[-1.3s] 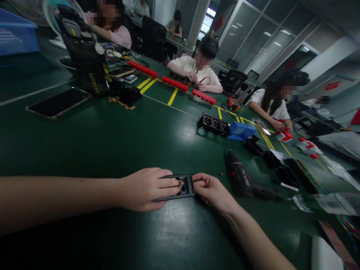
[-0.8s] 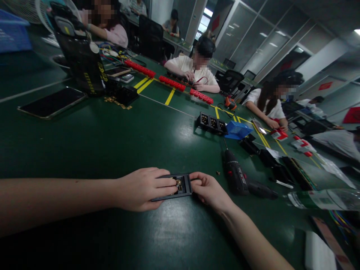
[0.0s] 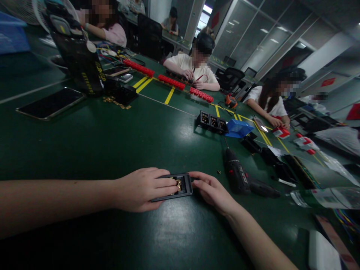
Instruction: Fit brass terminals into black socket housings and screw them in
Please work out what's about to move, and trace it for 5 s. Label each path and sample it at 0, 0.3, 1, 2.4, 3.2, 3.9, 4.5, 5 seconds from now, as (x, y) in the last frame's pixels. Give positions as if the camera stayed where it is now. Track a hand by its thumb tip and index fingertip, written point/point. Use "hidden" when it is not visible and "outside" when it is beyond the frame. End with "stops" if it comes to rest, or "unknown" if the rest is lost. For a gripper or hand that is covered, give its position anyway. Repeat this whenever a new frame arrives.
small screw: (219, 172) (219, 172) (221, 172) (202, 168) (202, 170) (191, 190) hidden hidden
right hand: (191, 179)/(185, 176) (192, 180)/(186, 177) (222, 173)/(223, 169) (205, 173)/(200, 166) (203, 172)/(203, 172) (195, 191)/(193, 189) (182, 190)/(185, 190) (180, 191)/(183, 192)

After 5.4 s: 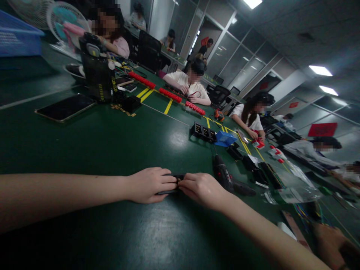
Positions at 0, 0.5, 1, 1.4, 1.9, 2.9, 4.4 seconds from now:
black cordless drill: (226, 178) (226, 178) (226, 178) (226, 178) (225, 179) (258, 220) (267, 255)
right hand: (182, 188)/(180, 189) (188, 195)/(180, 185) (187, 196)/(180, 187) (194, 192)/(187, 185) (239, 192)/(231, 174) (244, 227)/(232, 216) outside/(234, 265)

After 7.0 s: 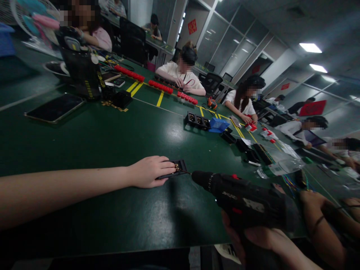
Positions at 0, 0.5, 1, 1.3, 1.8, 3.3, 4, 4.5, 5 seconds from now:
black socket housing: (174, 169) (173, 169) (173, 168) (174, 168) (173, 168) (174, 169) (175, 168) (173, 160) (174, 160)
black cordless drill: (251, 208) (250, 209) (253, 207) (252, 207) (252, 206) (216, 171) (219, 158) (224, 164) (224, 164)
left hand: (166, 179)/(177, 171) (166, 179)/(177, 171) (166, 178)/(176, 171) (166, 179)/(177, 171) (167, 178)/(176, 171) (167, 179)/(176, 172) (168, 178)/(176, 170) (170, 174)/(175, 161) (172, 174)/(176, 160)
right hand: (245, 231)/(225, 223) (244, 231)/(225, 224) (250, 230)/(228, 223) (249, 226)/(228, 222) (248, 228)/(226, 221) (218, 183)/(219, 175) (224, 166)/(223, 155) (162, 211)/(162, 205) (169, 201)/(166, 200)

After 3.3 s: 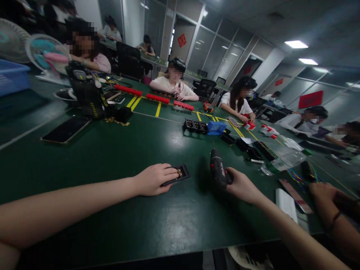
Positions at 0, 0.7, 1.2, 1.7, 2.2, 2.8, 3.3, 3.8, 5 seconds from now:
black socket housing: (177, 175) (177, 174) (175, 166) (176, 166) (174, 166) (177, 167) (177, 163) (177, 152) (183, 124)
black cordless drill: (219, 173) (221, 160) (226, 165) stops
left hand: (171, 185)/(179, 177) (172, 184)/(179, 175) (174, 179)/(177, 166) (175, 179)/(178, 165) (170, 179)/(170, 161) (172, 180)/(171, 174) (172, 174)/(171, 170) (174, 162)/(172, 157) (183, 128)/(181, 126)
right hand: (221, 184)/(221, 176) (225, 166)/(223, 156) (169, 216)/(169, 211) (175, 206)/(173, 205) (175, 205)/(172, 204) (175, 212)/(172, 208) (173, 215)/(171, 211) stops

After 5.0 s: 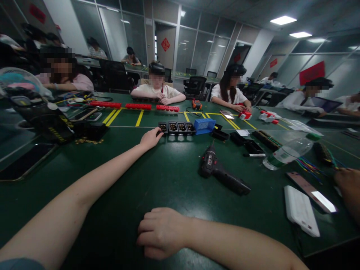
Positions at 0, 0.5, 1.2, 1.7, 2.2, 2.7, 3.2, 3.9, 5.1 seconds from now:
left hand: (163, 133)/(162, 132) (165, 132)/(163, 131) (145, 153)/(146, 145) (109, 147)/(106, 141) (110, 147)/(109, 142) (124, 158)/(129, 149) (125, 158)/(129, 151) (106, 146)/(100, 142) (107, 146)/(98, 141)
right hand: (141, 257)/(141, 244) (141, 256)/(141, 244) (142, 253)/(141, 244) (144, 243)/(139, 244) (154, 207)/(145, 202) (163, 182)/(165, 160) (159, 185)/(156, 173) (179, 166)/(174, 163) (164, 185)/(161, 166)

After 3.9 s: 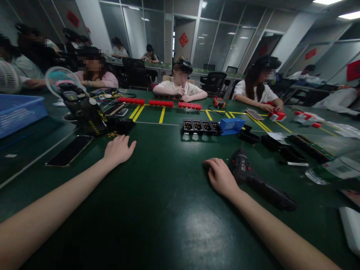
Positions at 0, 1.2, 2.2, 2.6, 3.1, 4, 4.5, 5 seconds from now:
left hand: (135, 141)/(129, 137) (135, 141)/(127, 136) (138, 144)/(137, 138) (137, 144)/(136, 139) (130, 141)/(122, 136) (143, 149)/(142, 141) (150, 154)/(150, 145) (128, 140)/(118, 133)
right hand: (209, 169)/(203, 164) (194, 186)/(190, 167) (197, 173)/(200, 156) (179, 163)/(180, 150) (205, 179)/(201, 164) (206, 177)/(204, 162) (204, 169)/(209, 155) (204, 168)/(211, 155)

